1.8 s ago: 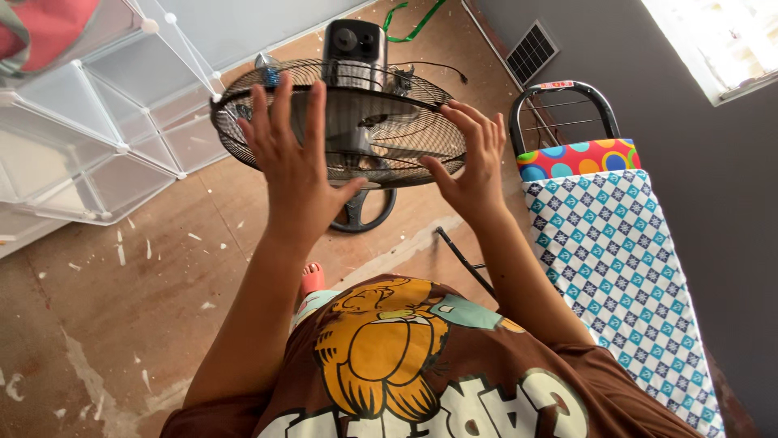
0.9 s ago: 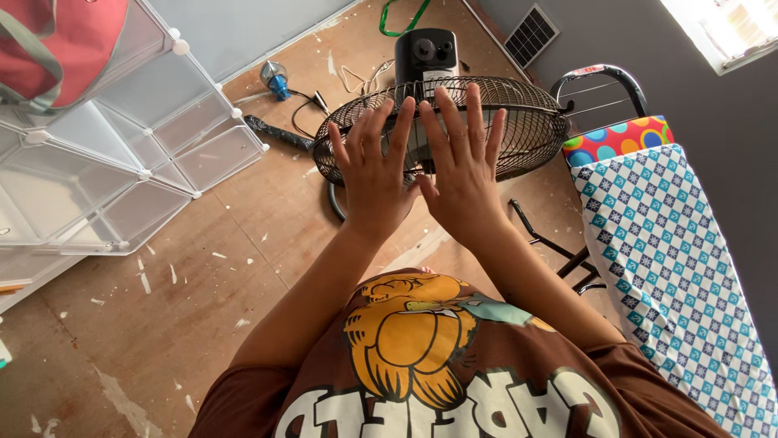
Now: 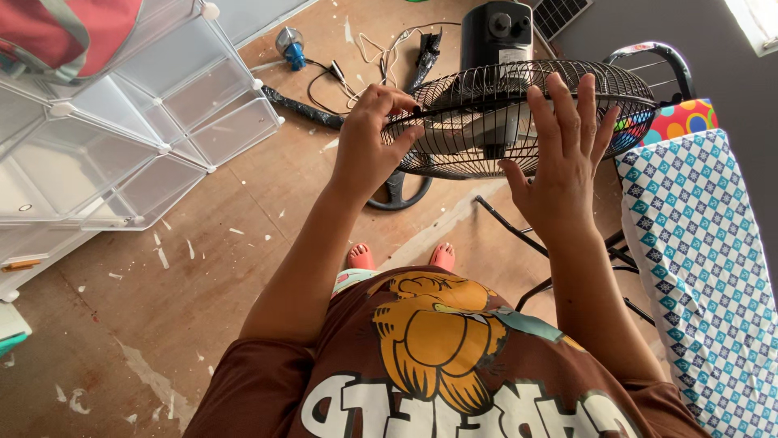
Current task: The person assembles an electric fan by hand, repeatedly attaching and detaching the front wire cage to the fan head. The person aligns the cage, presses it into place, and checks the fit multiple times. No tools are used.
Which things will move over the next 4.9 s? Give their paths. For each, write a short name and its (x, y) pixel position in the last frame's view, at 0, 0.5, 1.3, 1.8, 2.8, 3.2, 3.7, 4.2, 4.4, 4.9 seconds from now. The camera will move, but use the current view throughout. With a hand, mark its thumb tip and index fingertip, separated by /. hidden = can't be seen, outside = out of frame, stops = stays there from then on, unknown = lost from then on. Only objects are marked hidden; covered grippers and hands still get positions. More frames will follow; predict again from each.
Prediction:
black wire front fan cage: (517, 136) (519, 136) (533, 139) (545, 140) (517, 134) (514, 132) (510, 138) (519, 143) (519, 148) (521, 141)
black pedestal fan with gray blades: (498, 97) (497, 99) (518, 102) (527, 105) (506, 101) (500, 97) (488, 95) (495, 99) (496, 105) (506, 101)
left hand: (421, 130)/(414, 107) (418, 126)/(407, 106) (429, 124)/(421, 100) (436, 128)/(438, 99) (368, 139)/(381, 139) (368, 137)/(384, 144) (379, 138)/(388, 150) (384, 143)/(390, 148) (377, 142)/(377, 148) (453, 178)/(409, 150)
right hand: (501, 162)/(531, 96) (497, 161)/(524, 94) (507, 157)/(541, 88) (509, 156)/(543, 87) (503, 155)/(535, 87) (500, 155)/(533, 87) (507, 163)/(540, 103) (512, 166)/(550, 107) (505, 171)/(544, 111) (499, 161)/(531, 91)

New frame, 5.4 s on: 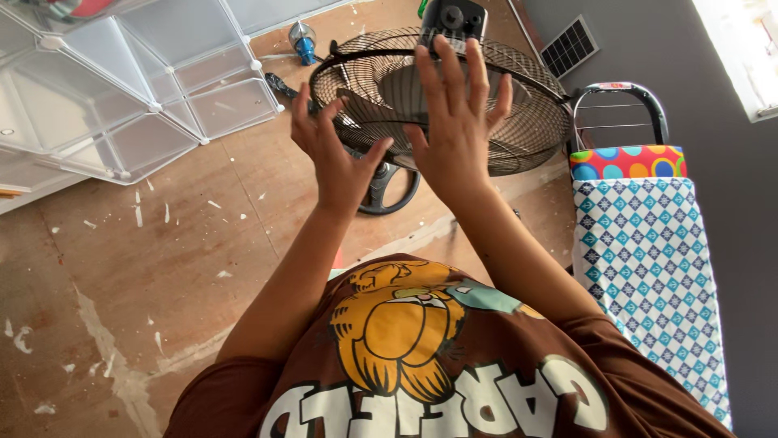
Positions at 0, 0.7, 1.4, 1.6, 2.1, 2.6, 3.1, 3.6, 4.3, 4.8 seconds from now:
black wire front fan cage: (438, 119) (430, 112) (436, 111) (437, 109) (440, 146) (444, 182) (434, 178) (436, 166) (430, 145) (418, 179)
left hand: (393, 138)/(343, 106) (382, 124)/(332, 103) (386, 126)/(341, 113) (386, 128)/(340, 114) (393, 165)/(346, 153) (401, 204)/(354, 182) (378, 211)/(354, 190) (379, 197)/(364, 181) (372, 145)/(355, 146) (363, 182)/(349, 186)
right hand: (405, 130)/(422, 54) (580, 129)/(603, 118) (548, 137)/(543, 139) (551, 131)/(546, 135) (549, 161)/(546, 164) (545, 195)/(542, 198) (522, 203)/(524, 206) (521, 192)/(521, 194) (521, 159)/(519, 162) (497, 190)/(496, 194)

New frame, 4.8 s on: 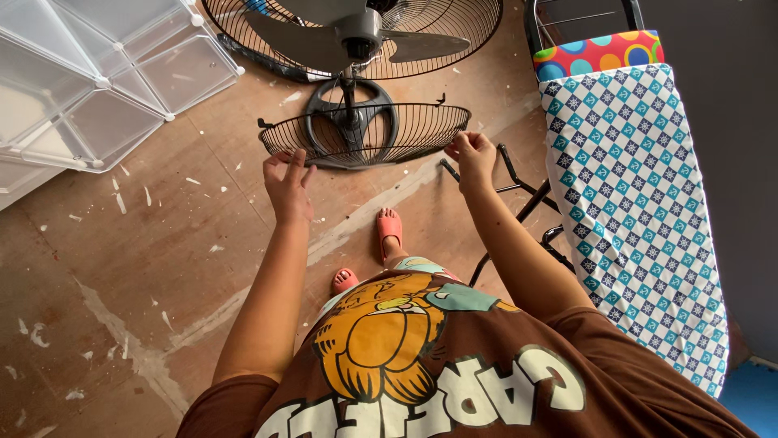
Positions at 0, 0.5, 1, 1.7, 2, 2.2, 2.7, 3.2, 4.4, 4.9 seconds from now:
black wire front fan cage: (365, 135) (364, 144) (365, 128) (368, 122) (369, 124) (368, 123) (365, 119) (366, 122) (370, 69) (366, 65)
left hand: (300, 151)/(287, 157) (303, 167)/(288, 161) (301, 171)/(283, 158) (301, 163)/(281, 154) (302, 165)/(279, 153) (302, 164)/(278, 152) (296, 160)/(275, 149) (295, 157)/(274, 145) (285, 115)/(263, 81) (280, 103)/(246, 70)
right hand: (458, 133)/(457, 137) (458, 146)/(460, 149) (469, 135)/(470, 139) (481, 127)/(481, 131) (482, 129)/(484, 133) (481, 127)/(482, 132) (477, 121)/(479, 125) (481, 123)/(482, 127) (508, 73)/(503, 78) (503, 70)/(498, 72)

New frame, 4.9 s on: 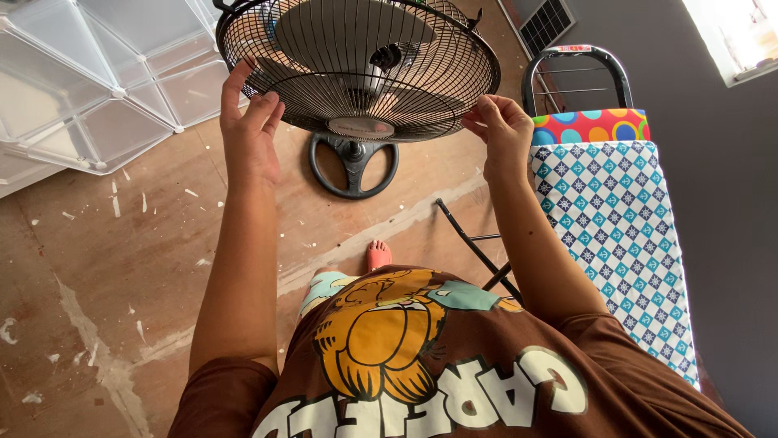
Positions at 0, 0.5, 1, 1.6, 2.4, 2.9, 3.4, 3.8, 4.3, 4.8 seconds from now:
black wire front fan cage: (359, 75) (357, 66) (362, 61) (364, 71) (375, 73) (370, 68) (372, 67) (373, 67) (366, 65) (380, 67)
black pedestal fan with gray blades: (367, 58) (367, 58) (367, 38) (368, 43) (368, 43) (372, 38) (376, 38) (378, 37) (371, 35) (371, 36)
left hand: (273, 97)/(248, 64) (299, 97)/(245, 64) (303, 94)/(188, 29) (292, 100)/(214, 32) (298, 106)/(231, 50) (300, 101)/(231, 48) (306, 102)/(235, 50) (306, 101)/(237, 49) (310, 104)/(237, 48) (322, 108)/(247, 52)
right hand: (485, 98)/(480, 100) (474, 102)/(480, 102) (477, 98)/(502, 91) (479, 104)/(504, 77) (505, 98)/(522, 68) (485, 40)/(506, 15) (489, 33)/(488, 17) (492, 29)/(487, 22) (436, 0)/outside (312, 24)/(307, 9)

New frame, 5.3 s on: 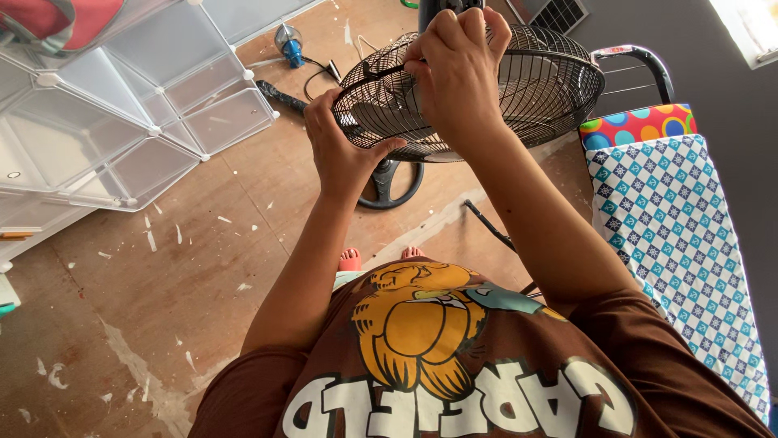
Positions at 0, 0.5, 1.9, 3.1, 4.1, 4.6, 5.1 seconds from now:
black wire front fan cage: (468, 106) (466, 107) (469, 102) (481, 110) (477, 120) (430, 130) (442, 131)
black pedestal fan with gray blades: (452, 75) (448, 78) (448, 72) (472, 75) (479, 87) (437, 96) (448, 98)
left hand: (406, 141)/(337, 92) (405, 143)/(359, 71) (408, 130)/(349, 62) (435, 139)/(398, 61) (511, 155)/(541, 73) (515, 157)/(539, 86) (521, 158)/(538, 89)
right hand: (413, 61)/(415, 66) (412, 63)/(413, 68) (410, 64)/(411, 65) (518, 143)/(595, 76) (555, 136)/(613, 85) (532, 148)/(517, 146) (528, 148)/(517, 145)

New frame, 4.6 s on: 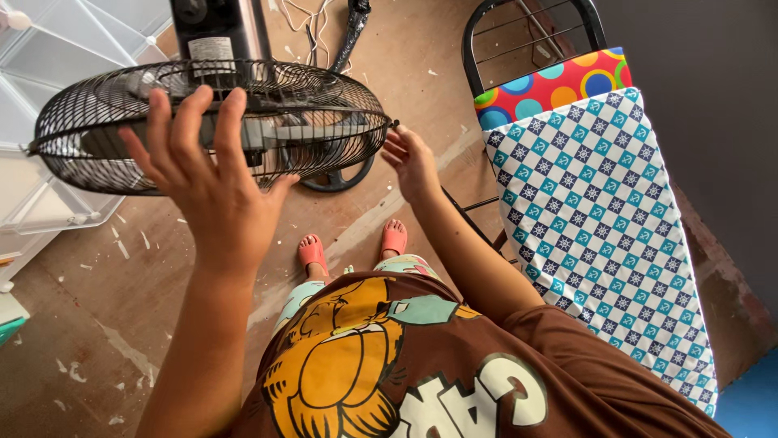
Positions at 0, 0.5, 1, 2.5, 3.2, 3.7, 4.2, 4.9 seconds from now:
black wire front fan cage: (213, 152) (220, 154) (228, 155) (271, 126) (268, 130) (292, 115) (205, 131) (237, 144)
black pedestal fan with gray blades: (229, 102) (240, 101) (243, 106) (256, 94) (247, 96) (276, 78) (227, 88) (257, 96)
left hand: (300, 178)/(238, 108) (307, 179)/(248, 108) (317, 182)/(263, 106) (140, 171)/(125, 148) (132, 183)/(108, 156) (283, 204)/(270, 182) (357, 134)/(386, 87) (374, 129)/(386, 98)
right hand: (405, 129)/(395, 127) (397, 131)/(389, 128) (405, 134)/(415, 117) (421, 111)/(418, 115) (413, 112)/(412, 110) (421, 109)/(423, 105) (393, 111)/(391, 107) (428, 121)/(426, 113)

